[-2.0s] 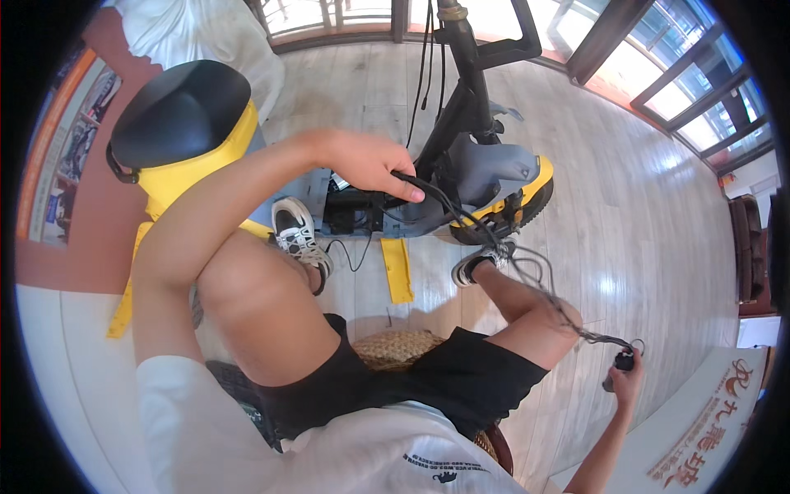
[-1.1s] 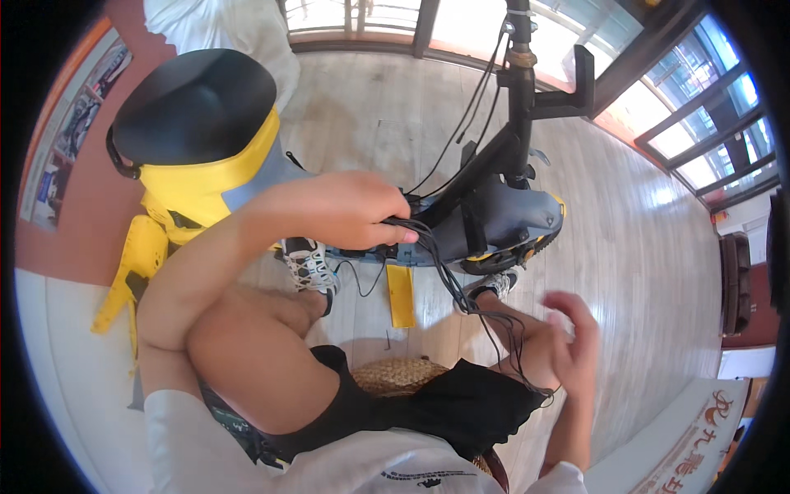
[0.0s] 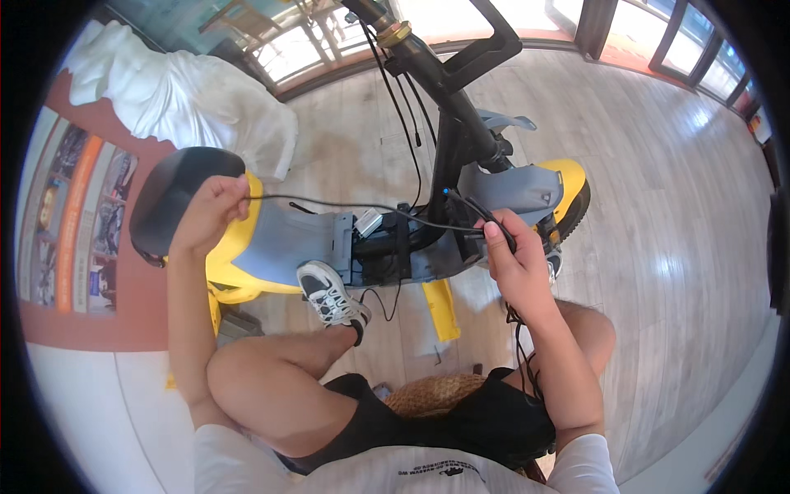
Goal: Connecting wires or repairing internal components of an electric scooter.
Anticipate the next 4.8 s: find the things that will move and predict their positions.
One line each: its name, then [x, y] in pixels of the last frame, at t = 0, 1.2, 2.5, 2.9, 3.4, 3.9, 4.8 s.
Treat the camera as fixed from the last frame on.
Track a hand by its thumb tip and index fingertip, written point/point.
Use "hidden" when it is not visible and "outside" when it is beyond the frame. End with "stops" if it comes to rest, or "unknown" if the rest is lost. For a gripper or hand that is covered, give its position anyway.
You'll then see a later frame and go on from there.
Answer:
black multi-lead wiring harness: [500, 235] [472, 303] [475, 298] [478, 303] [460, 305] [421, 301] [430, 307]
thin black cable with blue connector: [389, 317] [389, 317] [411, 307] [405, 327] [333, 330] [350, 280] [346, 272]
left hand: [246, 184]/[254, 192] [357, 245]/[360, 232] [401, 294]/[410, 297] [394, 333]/[400, 333] [326, 343]/[334, 357] [385, 267]/[379, 274] [378, 255]/[369, 273]
right hand: [487, 228]/[479, 234] [445, 239]/[439, 243] [470, 250]/[460, 263] [467, 257]/[457, 272] [438, 255]/[433, 270] [396, 259]/[389, 260] [397, 266]/[390, 267]

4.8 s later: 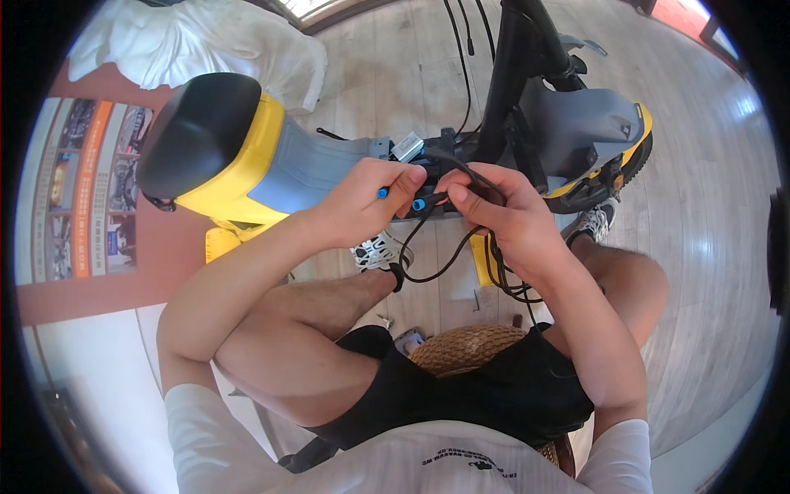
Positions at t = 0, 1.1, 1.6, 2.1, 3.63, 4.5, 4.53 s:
black multi-lead wiring harness: [490, 247] [511, 241] [517, 248] [504, 244] [490, 239] stops
thin black cable with blue connector: [381, 195] [437, 255] [429, 239] [428, 216] [428, 230] stops
left hand: [424, 177]/[411, 201] [435, 293]/[437, 290] [421, 212]/[420, 212] [420, 209]/[418, 211] [422, 214]/[421, 220] stops
right hand: [450, 191]/[440, 192] [495, 198]/[494, 191] [487, 210]/[488, 207] [464, 204]/[462, 203] [457, 190]/[443, 198] [461, 199]/[447, 201] [460, 198]/[446, 201]

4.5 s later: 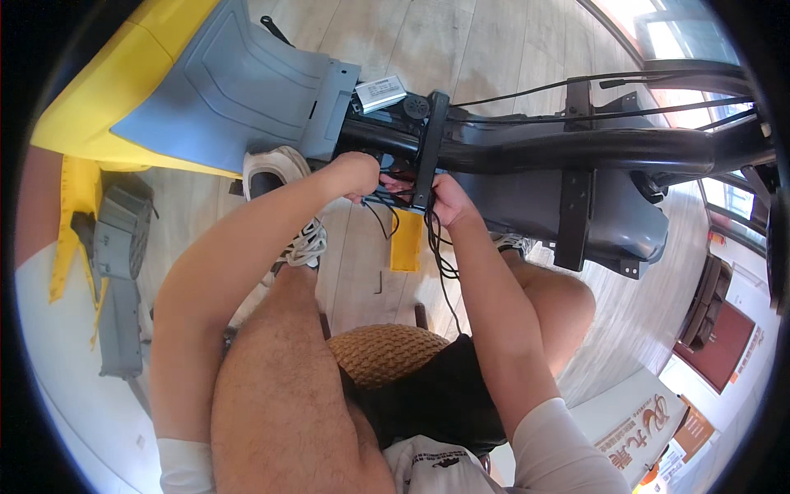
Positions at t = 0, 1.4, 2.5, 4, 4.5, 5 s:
black multi-lead wiring harness: [436, 245] [397, 215] [415, 216] [443, 265] [412, 252] [432, 272]
thin black cable with blue connector: [380, 225] hidden hidden [365, 195] [370, 194] [374, 200]
left hand: [364, 185]/[357, 194] [359, 201]/[342, 199] [350, 202]/[352, 196] [376, 202]/[388, 195] [378, 201]/[388, 195] [376, 205]/[386, 202]
right hand: [416, 180]/[394, 174] [375, 249]/[369, 217] [374, 231]/[378, 201] [465, 261]/[468, 241] [399, 275]/[417, 239] [429, 194]/[424, 206]

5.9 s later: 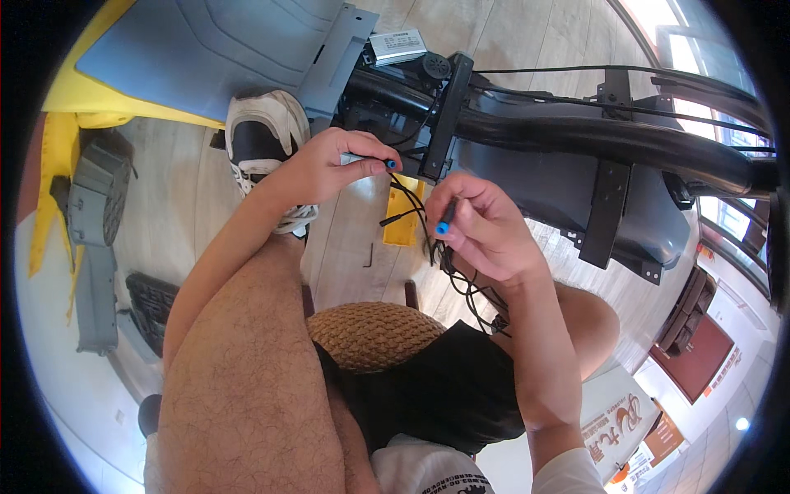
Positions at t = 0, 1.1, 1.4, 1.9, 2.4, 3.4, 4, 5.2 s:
black multi-lead wiring harness: [447, 259] [443, 253] [442, 252] [441, 251] [445, 254] [438, 252] [442, 252] [428, 265]
thin black cable with blue connector: [377, 159] [379, 166] [382, 164] [382, 168] [379, 169] [379, 173] [385, 175] [384, 166]
left hand: [383, 169]/[396, 163] [383, 175]/[395, 167] [385, 173]/[390, 164] [377, 175]/[384, 156] [372, 179]/[373, 159] [373, 181]/[382, 167] [380, 182]/[388, 171] [380, 169]/[387, 173]
right hand: [468, 204]/[441, 199] [428, 166]/[424, 175] [424, 167]/[424, 184] [424, 172]/[422, 181] [421, 188]/[426, 186] [419, 186]/[421, 200] [428, 177]/[415, 202] [441, 179]/[437, 200]

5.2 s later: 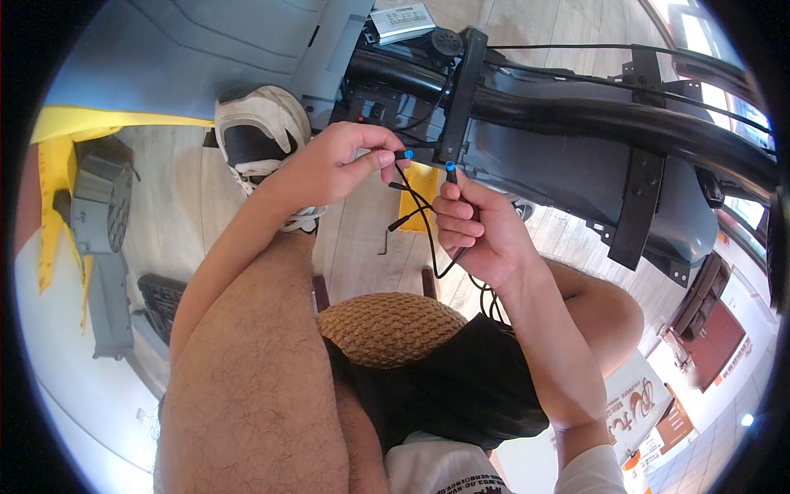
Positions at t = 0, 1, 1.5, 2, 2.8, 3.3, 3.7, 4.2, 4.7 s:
black multi-lead wiring harness: [447, 262] [443, 229] [440, 227] [438, 225] [444, 225] [456, 230] stops
thin black cable with blue connector: [395, 154] [397, 162] [396, 163] [396, 165] [375, 180] [364, 188] [391, 151] [388, 141] [387, 141]
left hand: [391, 158]/[399, 161] [391, 168]/[404, 166] [393, 169]/[405, 167] [392, 173]/[403, 168] [368, 158]/[379, 156] [352, 185]/[356, 180] [395, 160]/[408, 148] [396, 150]/[406, 142] [399, 152]/[406, 144]
right hand: [458, 167]/[455, 192] [447, 167]/[429, 181] [442, 170]/[423, 180] [440, 172]/[421, 181] [443, 168]/[426, 177] [456, 173]/[440, 181] [462, 173]/[444, 179] [450, 173]/[434, 180] [450, 171]/[433, 181]

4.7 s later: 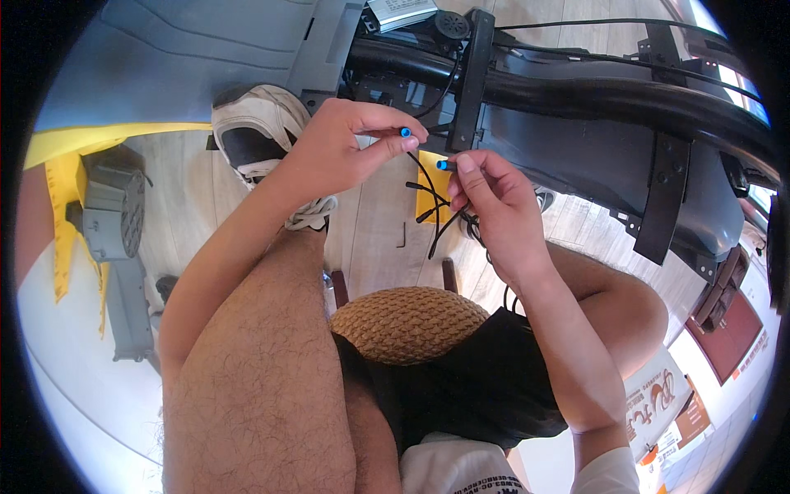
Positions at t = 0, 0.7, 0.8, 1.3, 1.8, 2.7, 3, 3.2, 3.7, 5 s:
thin black cable with blue connector: [395, 132] [392, 126] [392, 129] [394, 142] [401, 148] [396, 140] [394, 136] [394, 140] [401, 152] [402, 156]
right hand: [463, 160]/[446, 172] [464, 160]/[445, 168] [464, 159]/[445, 168] [467, 159]/[447, 171] [471, 159]/[447, 171] [475, 159]/[447, 171] [473, 156]/[447, 169] [472, 154]/[448, 173] [463, 147]/[452, 175] [442, 145]/[436, 171]

